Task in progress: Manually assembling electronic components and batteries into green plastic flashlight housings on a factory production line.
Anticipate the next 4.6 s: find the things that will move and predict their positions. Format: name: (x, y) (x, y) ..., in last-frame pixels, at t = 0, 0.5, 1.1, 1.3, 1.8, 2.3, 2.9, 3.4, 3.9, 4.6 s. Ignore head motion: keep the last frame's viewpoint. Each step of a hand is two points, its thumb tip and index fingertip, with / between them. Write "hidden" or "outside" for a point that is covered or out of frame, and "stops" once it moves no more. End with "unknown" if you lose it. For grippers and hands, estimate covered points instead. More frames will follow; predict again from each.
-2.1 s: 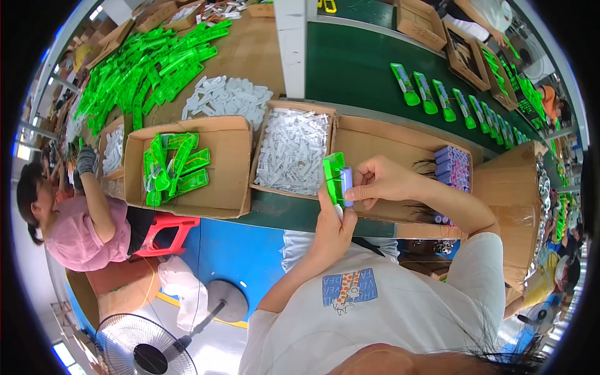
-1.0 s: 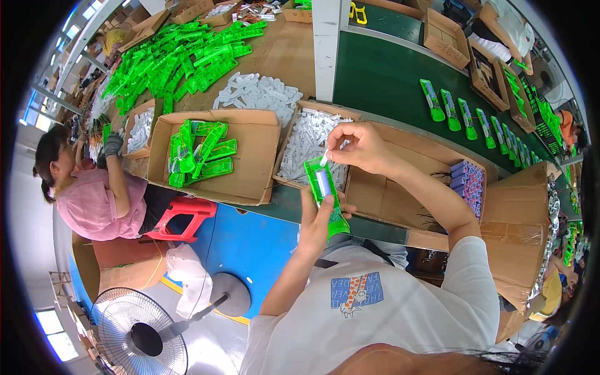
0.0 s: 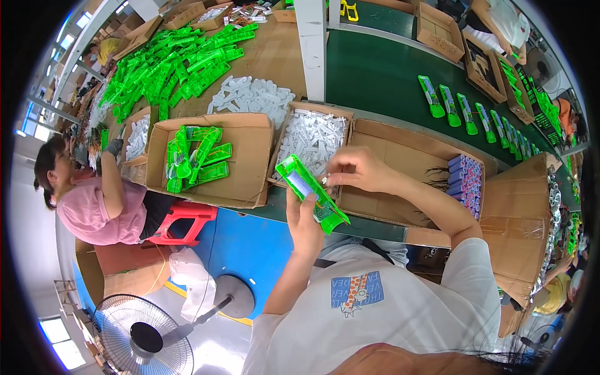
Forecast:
green flashlight housing: (312, 193) (326, 199) (339, 197) (342, 195) (418, 95) (441, 97) stops
green flashlight housing: hidden hidden hidden hidden (178, 155) (343, 181) (340, 178) (341, 179) (362, 182) (369, 194)
purple battery with wires: (301, 185) (322, 185) (339, 192) (340, 187) (418, 88) (434, 90) stops
small white plastic piece: (325, 180) (322, 168) (332, 168) (334, 165) hidden hidden hidden hidden hidden hidden
left hand: (313, 194)/(309, 175) (329, 187)/(322, 181) (344, 193)/(331, 175) (350, 188)/(334, 168) (200, 167)/(194, 153) (349, 188)/(357, 176) (342, 189)/(341, 164) (352, 200)/(347, 168) (367, 196)/(365, 173) (379, 209)/(376, 186)
right hand: (330, 182)/(324, 168) (328, 172)/(342, 174) (335, 179)/(323, 170) (338, 174)/(328, 163) (414, 69)/(423, 66) (354, 169)/(347, 136) (362, 206)/(351, 191) (366, 189)/(367, 184) (422, 185)/(426, 181) (429, 196)/(426, 193)

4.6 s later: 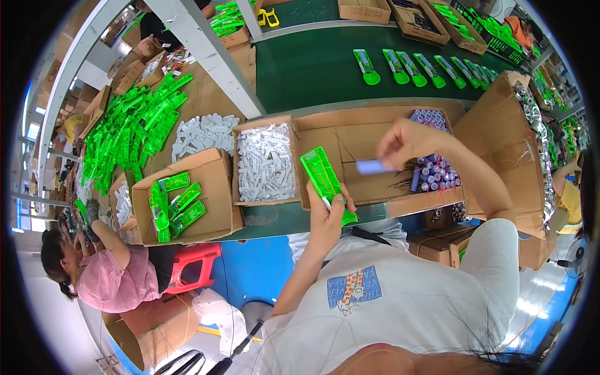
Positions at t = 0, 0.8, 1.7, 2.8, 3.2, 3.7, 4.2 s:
green flashlight housing: (327, 185) (262, 208) (275, 209) (363, 57) (368, 63) stops
green flashlight housing: hidden hidden hidden (160, 200) (226, 173) (277, 175) (311, 178)
purple battery with wires: (373, 167) (251, 200) (267, 200) (364, 49) (366, 57) stops
left hand: (342, 196)/(330, 175) (274, 213)/(258, 198) (284, 209)/(279, 199) (186, 205)/(180, 188) (232, 176)/(233, 171) (285, 183)/(276, 165) (320, 194)/(314, 167)
right hand: (388, 164)/(385, 163) (268, 163)/(265, 159) (258, 176)/(253, 176) (362, 36)/(362, 34) (293, 136)/(280, 125) (298, 193)/(303, 189) (327, 139)/(328, 157)

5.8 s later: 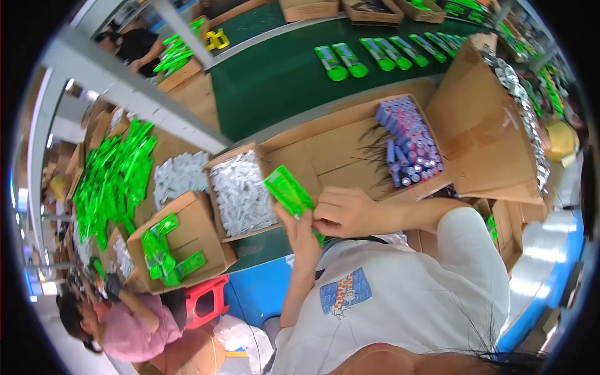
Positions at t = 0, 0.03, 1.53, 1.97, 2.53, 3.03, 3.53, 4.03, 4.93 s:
green flashlight housing: (294, 201) (296, 201) (282, 215) (249, 249) (265, 241) (258, 234) (344, 62) (331, 68) (331, 68)
green flashlight housing: hidden hidden (183, 268) (183, 268) (183, 268) (183, 268) (191, 268) (247, 212) (262, 220)
purple battery with wires: hidden hidden (284, 213) (236, 243) (255, 230) (257, 224) (340, 55) (327, 62) (327, 62)
left hand: (301, 209)/(289, 192) (303, 211)/(288, 194) (311, 223)/(286, 202) (261, 242)/(258, 232) (277, 230)/(271, 222) (282, 226)/(272, 213) (189, 267)/(185, 260) (252, 204)/(257, 192) (276, 229)/(267, 198)
right hand: (321, 215)/(327, 210) (328, 214)/(332, 208) (297, 223)/(307, 211) (249, 193)/(249, 188) (242, 209)/(237, 206) (251, 203)/(246, 196) (330, 41)/(329, 39) (297, 211)/(282, 222) (288, 202)/(286, 199)

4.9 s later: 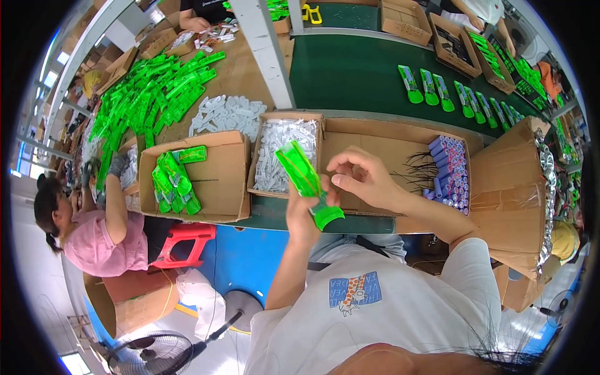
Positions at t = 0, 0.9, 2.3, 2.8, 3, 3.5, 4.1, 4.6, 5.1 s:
green flashlight housing: (307, 184) (348, 196) (346, 199) (317, 200) (276, 213) (283, 214) (299, 200) (286, 194) (308, 193)
purple battery with wires: hidden hidden (351, 175) (319, 182) (272, 201) (281, 202) (297, 187) (277, 186) (307, 182)
small white plastic piece: hidden hidden hidden hidden hidden hidden (295, 154) (295, 174) (288, 162)
left hand: (311, 200)/(312, 169) (357, 209)/(349, 186) (358, 204)/(349, 185) (327, 218)/(312, 184) (275, 208)/(278, 198) (282, 211)/(285, 206) (297, 195)/(297, 188) (284, 189)/(272, 172) (310, 191)/(306, 179)
right hand: (334, 179)/(332, 176) (419, 194)/(426, 185) (361, 185)/(345, 182) (327, 203)/(308, 189) (291, 198)/(273, 197) (297, 148)/(298, 148) (299, 156)/(290, 149) (301, 173)/(297, 163) (295, 160)/(314, 160)

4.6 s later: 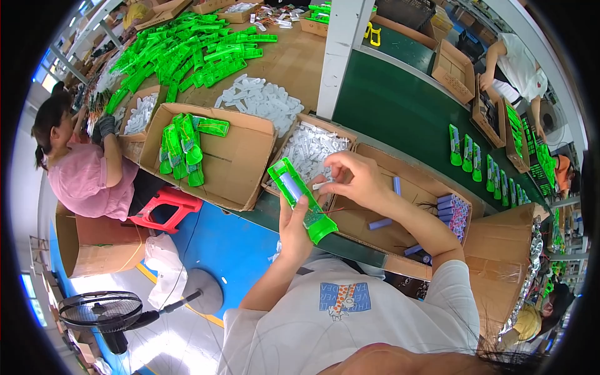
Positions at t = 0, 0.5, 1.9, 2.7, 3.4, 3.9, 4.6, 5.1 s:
green flashlight housing: (301, 200) (321, 206) (454, 149) stops
green flashlight housing: hidden hidden (325, 194) (342, 204) (336, 205) (270, 212) (300, 212) (305, 209)
purple battery with wires: (292, 187) (321, 194) (450, 139) stops
purple battery with wires: (397, 186) (397, 186) (397, 186) (395, 186) (339, 194) (264, 200) (299, 200) (306, 199)
small white plastic piece: (320, 186) (316, 171) hidden hidden hidden hidden hidden hidden
small white plastic piece: hidden hidden hidden hidden hidden hidden (307, 166) (303, 177)
left hand: (304, 196)/(296, 175) (328, 207)/(327, 193) (321, 195)/(327, 179) (338, 217)/(343, 200) (335, 221)/(328, 187) (279, 223)/(273, 195) (304, 207)/(303, 196) (314, 210)/(306, 193)
right hand: (325, 186)/(325, 176) (324, 171)/(341, 179) (341, 217)/(337, 214) (389, 191)/(399, 190) (333, 206)/(348, 206) (296, 155)/(310, 154) (308, 166)/(304, 162) (310, 180)/(318, 178)

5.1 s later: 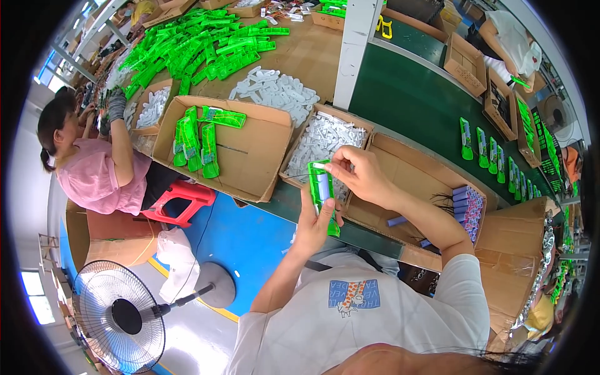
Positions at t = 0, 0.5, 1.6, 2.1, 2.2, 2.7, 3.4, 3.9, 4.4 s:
green flashlight housing: (323, 197) (393, 168) (469, 139) stops
green flashlight housing: hidden hidden (349, 191) (335, 181) (334, 184) (357, 197) (363, 211) (301, 195) (307, 204)
purple battery with wires: (324, 187) (400, 151) (471, 133) stops
purple battery with wires: (397, 221) (397, 221) (397, 221) (397, 221) (395, 220) (388, 215) (375, 206) (294, 181) (303, 191)
left hand: (331, 198)/(323, 182) (344, 198)/(347, 179) (354, 197)/(351, 178) (353, 193)/(346, 166) (351, 197)/(343, 173) (355, 203)/(355, 176) (367, 221)/(368, 192) (308, 201)/(306, 183) (309, 213)/(310, 190)
right hand: (327, 168)/(335, 166) (409, 123)/(402, 116) (360, 159)/(352, 154) (353, 206)/(357, 218) (358, 208)/(366, 212) (366, 204)/(370, 201) (382, 211)/(372, 197) (328, 170)/(319, 159) (313, 159)/(308, 154)

